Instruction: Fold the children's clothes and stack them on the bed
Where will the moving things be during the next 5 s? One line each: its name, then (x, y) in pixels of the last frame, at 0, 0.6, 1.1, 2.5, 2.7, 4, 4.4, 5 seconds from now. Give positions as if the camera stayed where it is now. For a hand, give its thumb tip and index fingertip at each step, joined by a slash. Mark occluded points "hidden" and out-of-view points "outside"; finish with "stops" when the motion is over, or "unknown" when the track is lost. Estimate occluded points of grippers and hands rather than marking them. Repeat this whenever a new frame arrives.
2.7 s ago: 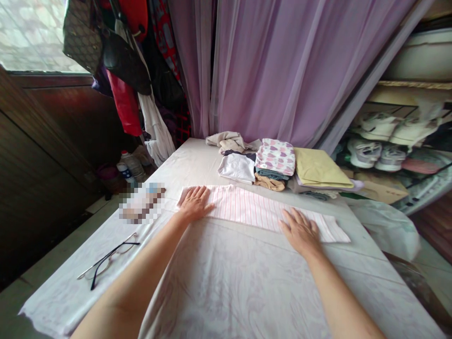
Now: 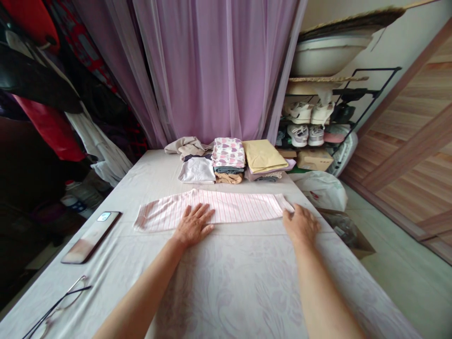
pink striped children's pants: (220, 207) (220, 204) (218, 207) (232, 206) (225, 213) (216, 215) stops
left hand: (213, 227)/(214, 212) (242, 228)/(237, 208) (179, 231)/(180, 217) (133, 202)/(135, 204) (154, 197)/(156, 198) (174, 208)/(168, 200) stops

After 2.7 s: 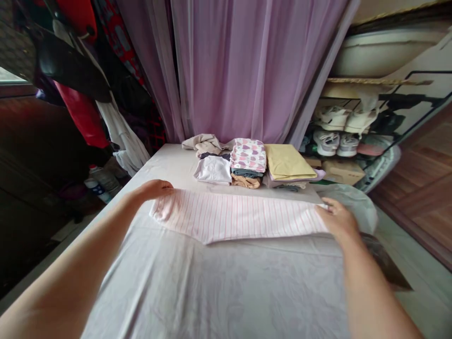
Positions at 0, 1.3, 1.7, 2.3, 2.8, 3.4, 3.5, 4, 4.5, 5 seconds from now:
pink striped children's pants: (239, 217) (229, 217) (228, 218) (230, 217) (229, 217) (236, 214) stops
left hand: (170, 191)/(171, 192) (188, 204)/(182, 195) (188, 204)/(181, 194) (188, 203)/(182, 194) (188, 203)/(181, 194) (231, 226)/(229, 211) (235, 230)/(232, 213) (232, 225)/(231, 211) (218, 225)/(219, 214) (170, 217)/(169, 207)

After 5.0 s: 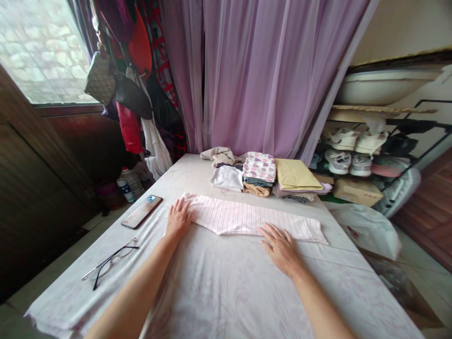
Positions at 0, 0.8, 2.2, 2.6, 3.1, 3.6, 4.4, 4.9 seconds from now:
left hand: (191, 212)/(189, 204) (181, 205)/(177, 210) (182, 204)/(178, 205) stops
right hand: (262, 242)/(257, 230) (265, 242)/(260, 231) (267, 237)/(264, 228) (270, 236)/(265, 228) (317, 232)/(319, 227) (319, 236)/(323, 241) (314, 230)/(321, 232) (303, 220)/(311, 220)

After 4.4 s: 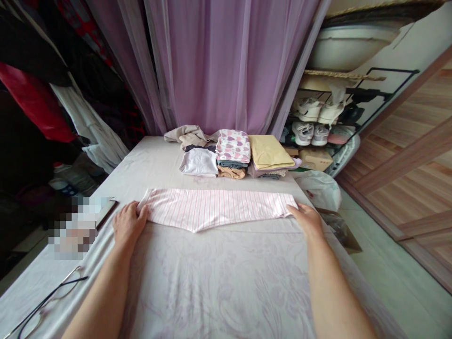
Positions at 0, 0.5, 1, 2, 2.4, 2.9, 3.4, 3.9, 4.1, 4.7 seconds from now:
pink striped children's pants: (218, 207) (217, 208) (197, 209) (196, 209) (198, 207) (196, 205) (195, 205) (201, 209) stops
left hand: (145, 206)/(140, 204) (146, 207)/(141, 204) (145, 207)/(142, 204) (143, 207)/(141, 202) (199, 213)/(203, 202) (218, 221)/(221, 210) (218, 221)/(221, 211) (172, 190)/(180, 187) (151, 198)/(152, 194) (151, 207)/(152, 200)
right hand: (286, 206)/(291, 205) (278, 200)/(284, 198) (223, 195)/(224, 190) (218, 206)/(214, 203) (224, 215)/(218, 210) (237, 199)/(233, 198) (237, 195)/(236, 197) (276, 190)/(274, 194) (263, 191)/(263, 191) (244, 206)/(248, 206)

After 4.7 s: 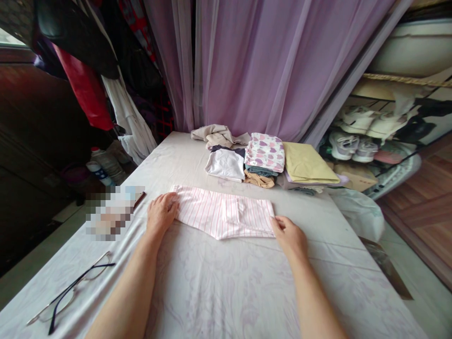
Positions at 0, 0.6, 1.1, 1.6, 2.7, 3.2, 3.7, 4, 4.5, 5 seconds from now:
pink striped children's pants: (223, 214) (226, 213) (258, 220) (233, 217) (227, 213) (228, 216) (231, 222) (234, 220) (234, 220) (229, 224)
left hand: (176, 202)/(176, 195) (176, 199)/(175, 196) (186, 201)/(188, 198) (197, 193)/(203, 194) (203, 205)/(204, 197) (205, 211)/(199, 216) (217, 217)/(219, 203) (219, 215)/(221, 192) (222, 206)/(222, 209) (224, 211)/(221, 208)
right hand: (271, 218)/(274, 218) (267, 221)/(270, 210) (305, 223)/(314, 213) (248, 198)/(252, 179) (239, 220)/(241, 208) (246, 217)/(247, 208) (227, 210)/(228, 182) (231, 202)/(230, 193) (242, 188)/(242, 185) (234, 233)/(238, 243)

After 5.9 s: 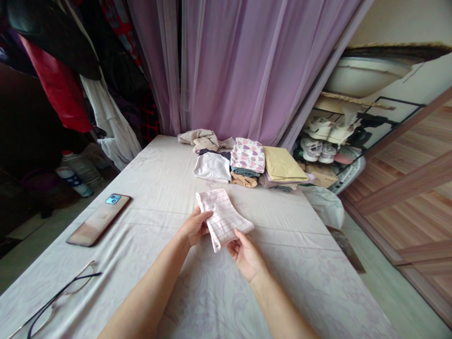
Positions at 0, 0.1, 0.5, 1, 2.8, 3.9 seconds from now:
pink striped children's pants: (223, 218) (224, 215) (241, 202) (234, 171) (285, 159) (285, 159)
left hand: (215, 212)/(212, 206) (213, 210)/(212, 206) (202, 199)/(208, 203) (180, 197)/(186, 192) (182, 201)/(186, 192) (187, 159)/(187, 157)

